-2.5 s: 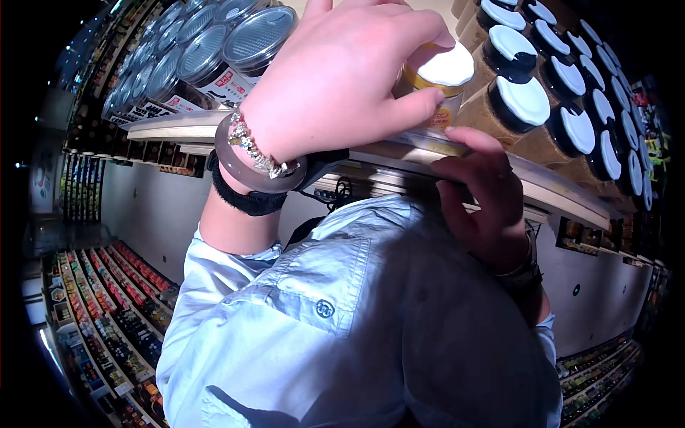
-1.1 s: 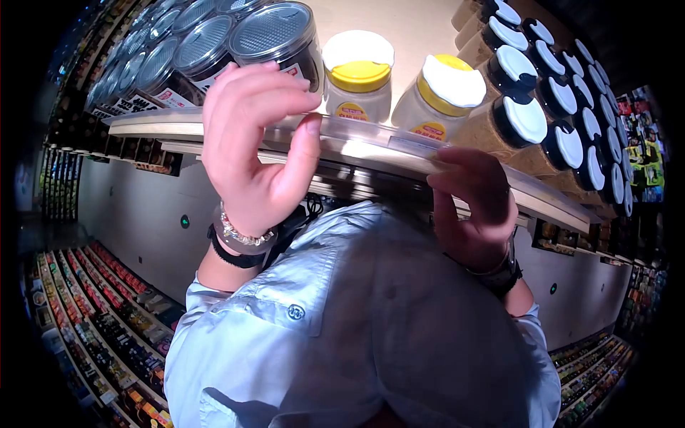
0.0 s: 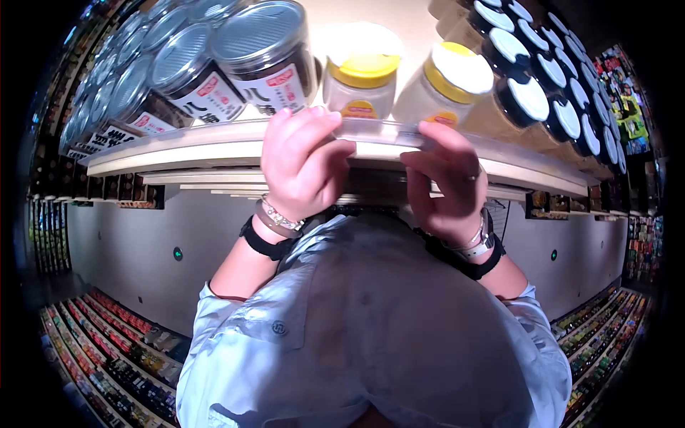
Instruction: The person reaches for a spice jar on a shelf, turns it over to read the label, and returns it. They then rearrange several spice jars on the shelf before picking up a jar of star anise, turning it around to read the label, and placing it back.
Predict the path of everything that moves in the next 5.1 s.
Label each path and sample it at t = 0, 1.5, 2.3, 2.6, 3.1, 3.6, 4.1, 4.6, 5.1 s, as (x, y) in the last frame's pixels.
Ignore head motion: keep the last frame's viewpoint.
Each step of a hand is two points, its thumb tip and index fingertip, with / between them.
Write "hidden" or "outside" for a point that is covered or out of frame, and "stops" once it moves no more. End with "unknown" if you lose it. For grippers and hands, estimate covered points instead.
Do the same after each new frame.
clear jar of star anise: (268, 62) (269, 64) (133, 140) (151, 134) (133, 147) (159, 122) (203, 88) (200, 98) (202, 103)
left hand: (334, 150)/(346, 142) (288, 75)/(263, 10) (43, 164)/(124, 45) (82, 139)/(141, 55) (62, 151)/(100, 89) (85, 150)/(104, 74) (121, 144)/(125, 47) (130, 134)/(122, 53) (150, 138)/(128, 54)
right hand: (413, 170)/(410, 156) (410, 168)/(404, 155) (352, 202)/(338, 173) (234, 238)/(160, 177) (213, 232)/(181, 60) (243, 128)/(225, 74) (325, 48)/(189, 141) (298, 63)/(199, 150) (328, 45)/(201, 121)

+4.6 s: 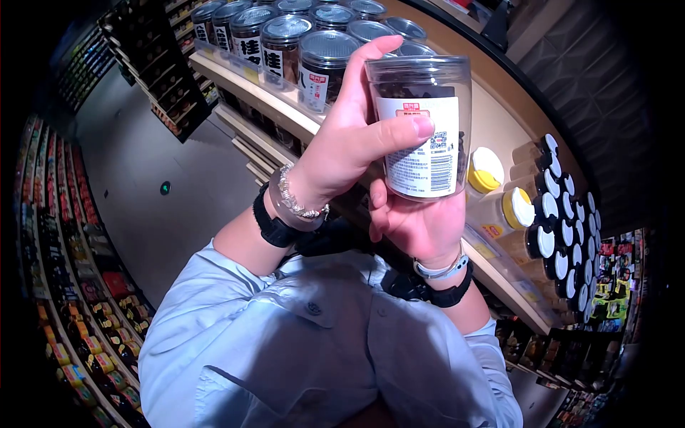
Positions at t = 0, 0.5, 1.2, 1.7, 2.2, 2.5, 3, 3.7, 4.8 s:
clear jar of star anise: (422, 127) (422, 131) (415, 135) (427, 138) (412, 139) (411, 135) (420, 137) (449, 130) (450, 135)
left hand: (430, 122)/(400, 46) (433, 135)/(404, 52) (431, 128)/(396, 58) (426, 137)/(405, 61) (423, 140)/(391, 61) (430, 149)/(382, 52) (432, 159)/(386, 42) (452, 150)/(396, 36) (474, 194)/(419, 30)
right hand: (454, 148)/(378, 146) (478, 155)/(395, 132) (470, 157)/(395, 137) (470, 159)/(396, 140) (465, 164)/(394, 140) (468, 158)/(390, 138) (480, 172)/(391, 146) (476, 158)/(395, 146) (464, 159)/(400, 155)

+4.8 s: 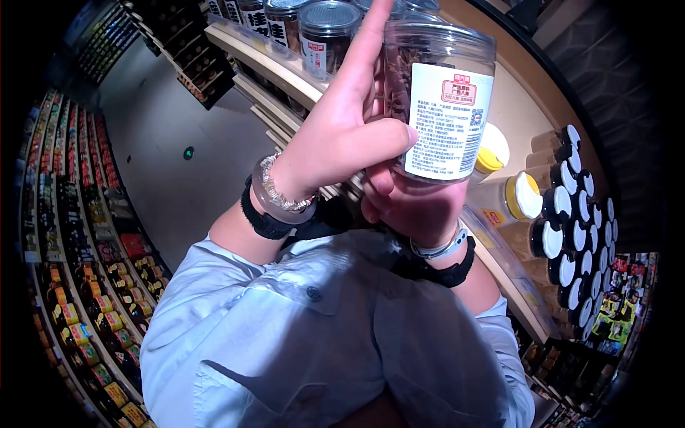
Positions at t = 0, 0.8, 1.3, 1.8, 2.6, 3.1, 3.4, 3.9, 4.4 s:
clear jar of star anise: (438, 102) (429, 104) (428, 106) (427, 111) (416, 116) (421, 117) (423, 116) (426, 116) (432, 115)
left hand: (445, 163)/outside (456, 176)/outside (447, 185)/(386, 2) (439, 187)/(382, 10) (392, 156)/(370, 18) (394, 156)/(369, 17) (396, 154)/(369, 19) (395, 154)/(372, 18) (424, 166)/(379, 11)
right hand: (467, 135)/(383, 121) (450, 135)/(378, 135) (451, 136)/(375, 136) (447, 137)/(373, 134) (450, 139)/(372, 125) (452, 140)/(377, 127) (452, 139)/(375, 131) (451, 142)/(377, 134) (454, 142)/(382, 131)

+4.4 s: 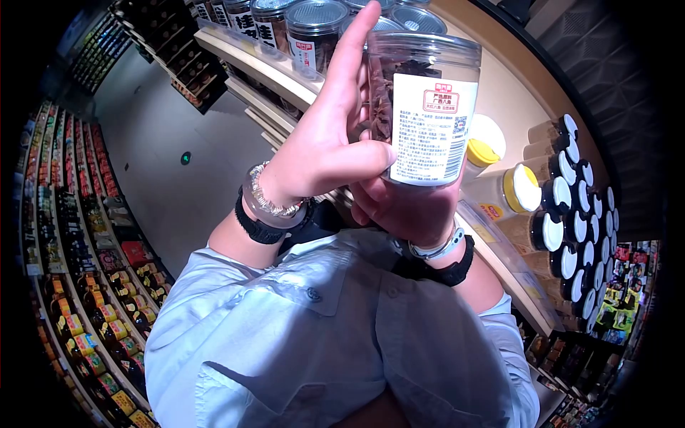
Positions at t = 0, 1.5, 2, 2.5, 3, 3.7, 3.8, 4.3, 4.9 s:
clear jar of star anise: (423, 109) (406, 114) (396, 117) (394, 120) (415, 114) (404, 111) (403, 111) (383, 109) (391, 39)
left hand: (415, 163)/(364, 6) (373, 134)/(371, 19) (358, 126)/(368, 23) (360, 128)/(367, 20) (388, 131)/(385, 23) (364, 119)/(372, 19) (361, 117)/(370, 17) (332, 96)/(346, 22) (375, 73)/outside
right hand: (448, 136)/(373, 128) (446, 131)/(364, 123) (443, 134)/(363, 122) (446, 137)/(368, 122) (448, 134)/(370, 129) (445, 130)/(365, 128) (453, 132)/(369, 126) (349, 174)/(415, 124) (363, 208)/(451, 160)

